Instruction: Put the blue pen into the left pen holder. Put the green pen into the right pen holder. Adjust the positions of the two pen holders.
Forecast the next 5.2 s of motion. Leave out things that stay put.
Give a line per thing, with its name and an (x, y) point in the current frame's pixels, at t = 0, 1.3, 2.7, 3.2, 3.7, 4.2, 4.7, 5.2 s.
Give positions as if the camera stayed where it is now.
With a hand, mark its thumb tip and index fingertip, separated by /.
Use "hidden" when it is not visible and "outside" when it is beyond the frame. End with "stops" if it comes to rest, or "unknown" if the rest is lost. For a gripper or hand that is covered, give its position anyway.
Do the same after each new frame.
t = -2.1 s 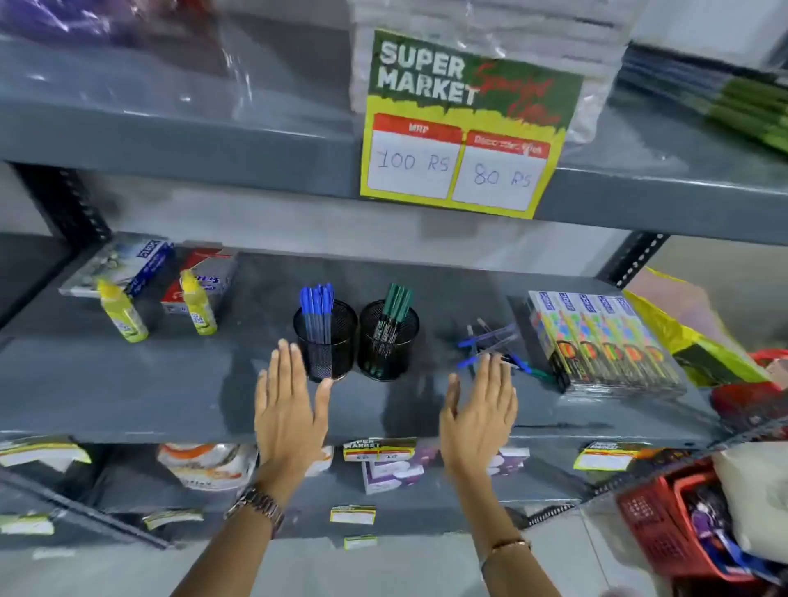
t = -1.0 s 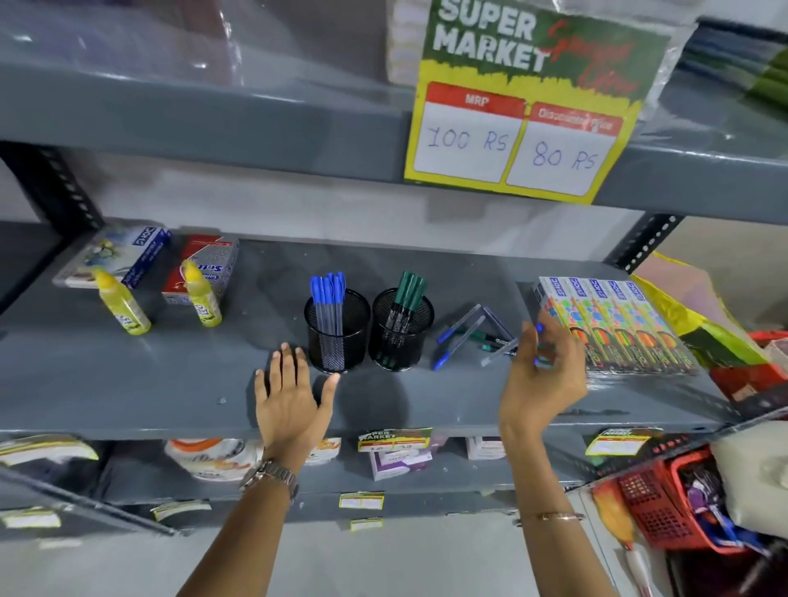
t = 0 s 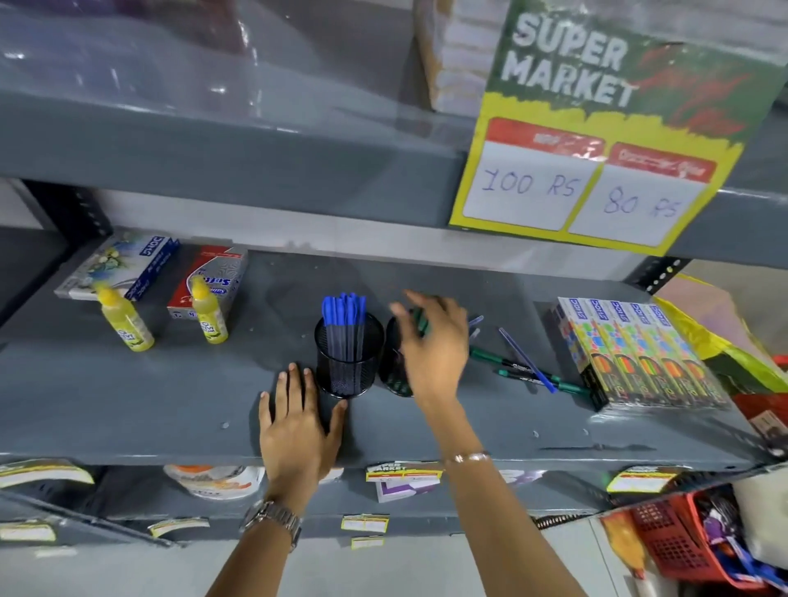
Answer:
blue pen: (473, 335) (497, 382) hidden hidden hidden hidden hidden hidden
blue pen: (527, 359) (527, 359) (527, 359) (533, 358) (564, 356) (425, 285) (376, 328) hidden
right hand: (396, 301)/(407, 292) (489, 414)/(490, 400) (473, 329)/(492, 323) (550, 383)/(560, 380) (554, 347)/(560, 352) (427, 251)/(445, 257) (416, 299)/(419, 306) (452, 332)/(447, 323)

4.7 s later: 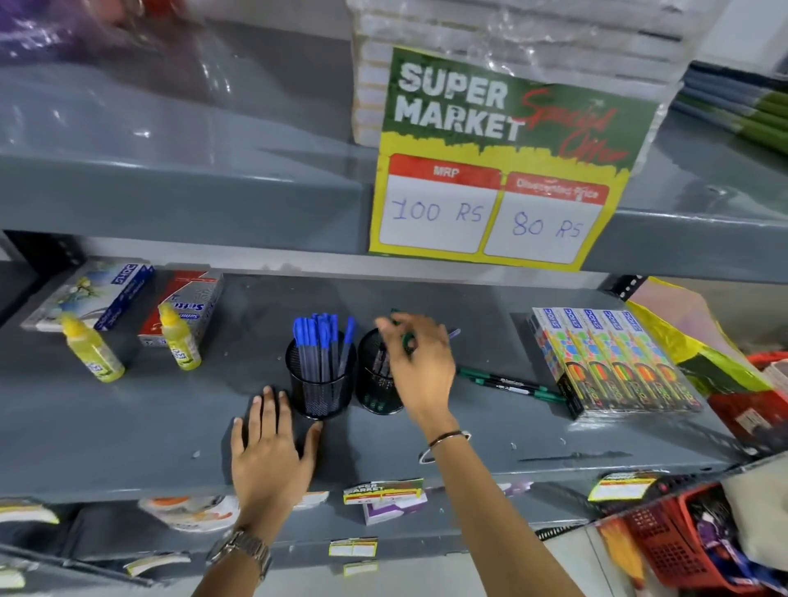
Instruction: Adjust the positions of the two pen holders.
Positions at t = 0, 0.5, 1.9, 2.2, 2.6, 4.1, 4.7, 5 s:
blue pen: (453, 334) (455, 333) (379, 305) (324, 343) hidden hidden hidden hidden
green pen: (497, 378) (497, 378) (497, 378) (497, 378) (497, 378) (411, 312) (387, 339) hidden
right hand: (384, 318)/(389, 324) (426, 348)/(424, 339) (368, 281)/(382, 287) (320, 325)/(329, 331) (333, 336)/(356, 337) (424, 286)/(429, 284) (387, 322)/(399, 319) (463, 351)/(474, 350)

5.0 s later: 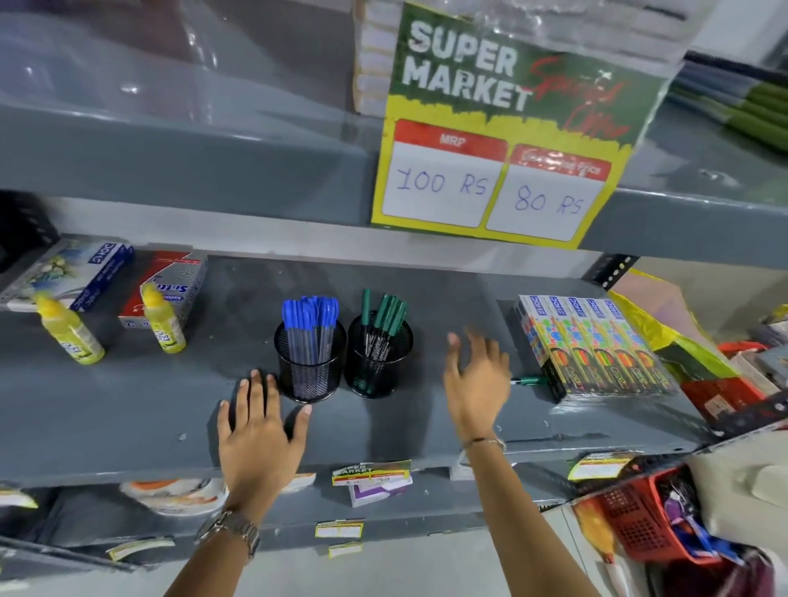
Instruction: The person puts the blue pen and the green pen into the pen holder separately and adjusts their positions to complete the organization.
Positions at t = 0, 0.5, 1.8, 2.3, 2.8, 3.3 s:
green pen: (520, 382) (453, 400) (403, 294) (383, 331) hidden hidden
left hand: (303, 409)/(266, 390) (304, 408)/(267, 390) (304, 406)/(267, 388) (302, 409)/(268, 390) (326, 392)/(265, 346) (332, 377)/(293, 328)
right hand: (452, 335)/(462, 335) (419, 405)/(423, 405) (412, 259)/(424, 253) (387, 309)/(397, 299) (356, 372)/(412, 332) (362, 371)/(402, 339)

